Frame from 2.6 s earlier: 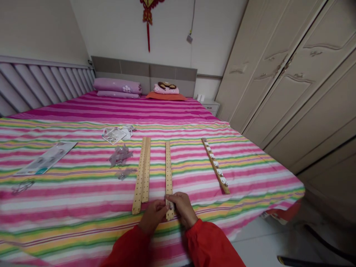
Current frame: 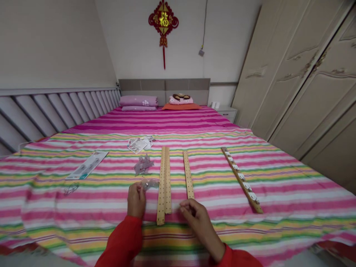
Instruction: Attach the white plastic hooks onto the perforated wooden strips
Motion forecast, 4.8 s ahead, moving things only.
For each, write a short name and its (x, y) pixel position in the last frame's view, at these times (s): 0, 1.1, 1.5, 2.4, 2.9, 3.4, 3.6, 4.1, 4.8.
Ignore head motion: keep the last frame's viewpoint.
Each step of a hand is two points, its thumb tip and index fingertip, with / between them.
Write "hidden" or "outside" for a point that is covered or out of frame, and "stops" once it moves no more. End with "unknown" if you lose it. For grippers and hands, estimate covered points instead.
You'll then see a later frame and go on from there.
translucent adhesive hook: hidden (152, 180) (161, 176) (183, 200) (192, 192) (192, 195) (192, 195) (192, 198) (192, 199)
left hand: (142, 187)/(142, 188) (144, 189)/(147, 190) (144, 186)/(144, 182) (183, 197)/(179, 198) (190, 187)/(188, 186) (193, 191)/(189, 190) (192, 191)/(189, 190) (191, 193)/(188, 192) (188, 194)/(186, 191)
right hand: (179, 206)/(180, 207) (155, 175)/(155, 179) (162, 179)/(165, 183) (187, 201)/(185, 204) (197, 190)/(197, 194) (195, 194)/(196, 197) stops

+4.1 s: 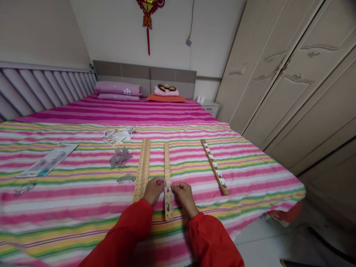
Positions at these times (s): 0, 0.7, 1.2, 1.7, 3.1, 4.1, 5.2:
translucent adhesive hook: hidden hidden hidden hidden (130, 175) (159, 221) (163, 223)
left hand: (168, 183)/(165, 182) (165, 184)/(164, 182) (166, 188)/(167, 183) (166, 190)/(169, 181) (127, 170)/(125, 169) (130, 170)/(128, 170) (158, 222)/(160, 225)
right hand: (171, 185)/(172, 188) (171, 186)/(172, 189) (172, 189)/(167, 182) (171, 191)/(166, 180) (170, 185)/(170, 186) (155, 178)/(153, 171) (168, 198)/(168, 202)

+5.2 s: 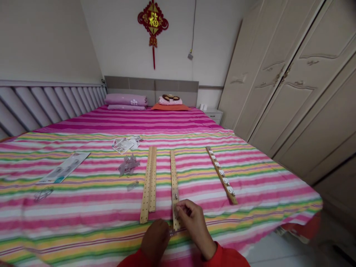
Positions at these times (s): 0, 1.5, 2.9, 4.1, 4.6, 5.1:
translucent adhesive hook: (171, 233) (175, 193) (175, 177) (175, 181) stops
left hand: (166, 232)/(168, 235) (173, 193)/(171, 198) (175, 177)/(172, 177) (173, 181)/(171, 179) (172, 182)/(175, 177) unknown
right hand: (177, 206)/(176, 210) (180, 189)/(179, 196) (178, 178)/(178, 178) (176, 182)/(177, 179) (176, 183)/(171, 177) (176, 183)/(172, 176)

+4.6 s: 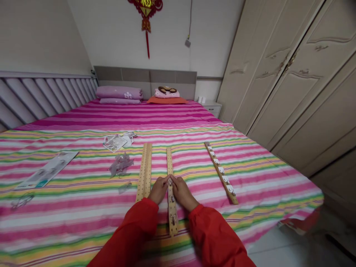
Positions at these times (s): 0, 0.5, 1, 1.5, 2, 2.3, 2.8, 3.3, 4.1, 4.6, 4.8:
perforated wooden strip: (171, 186) (171, 186) (170, 196) stops
translucent adhesive hook: (170, 182) (171, 183) (170, 193) stops
translucent adhesive hook: (125, 188) (125, 188) (125, 188) (123, 190) (124, 188) (125, 187) (130, 188) (166, 187) (169, 185) (171, 171) (170, 170)
right hand: (173, 182)/(167, 176) (172, 183)/(169, 175) (170, 190)/(168, 182) (173, 189)/(173, 180) (175, 188)/(174, 182) (175, 188)/(174, 183) (176, 188)/(175, 183) (172, 185)/(171, 179) (173, 185)/(173, 181) (174, 172)/(175, 173) (173, 171)/(174, 172)

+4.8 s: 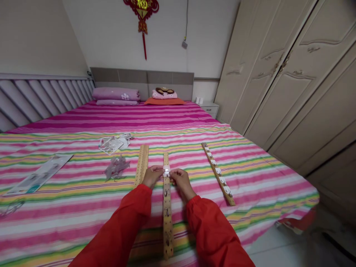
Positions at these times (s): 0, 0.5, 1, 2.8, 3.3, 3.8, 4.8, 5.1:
translucent adhesive hook: (166, 172) (167, 177) (167, 179) (166, 179) (166, 186) stops
translucent adhesive hook: hidden hidden hidden hidden hidden hidden (148, 190) (160, 191)
left hand: (168, 170)/(164, 169) (168, 175)/(164, 173) (167, 177)/(164, 175) (168, 179)/(170, 177) (168, 187)/(170, 187) unknown
right hand: (170, 173)/(171, 174) (170, 177)/(171, 177) (170, 178)/(171, 178) (168, 177)/(164, 173) (166, 183)/(163, 183) (169, 180)/(167, 180) (172, 180)/(172, 178) (166, 187)/(164, 181)

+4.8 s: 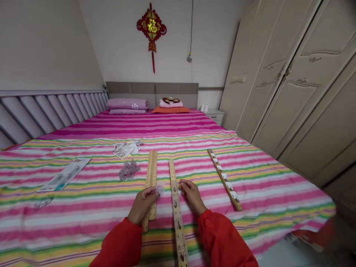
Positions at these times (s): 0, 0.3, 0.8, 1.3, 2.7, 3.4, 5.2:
translucent adhesive hook: (159, 191) (170, 192) (174, 190) (175, 189) (173, 175) stops
left hand: (161, 192)/(161, 187) (169, 197)/(167, 190) (170, 187)/(167, 182) (173, 187)/(172, 188) (175, 173)/(172, 175) (173, 176)/(171, 175) (174, 177)/(175, 171)
right hand: (180, 182)/(179, 181) (175, 188)/(173, 182) (179, 191)/(180, 193) (178, 193)/(180, 195) (176, 173)/(176, 174) (176, 176)/(175, 176) (175, 176)/(171, 171)

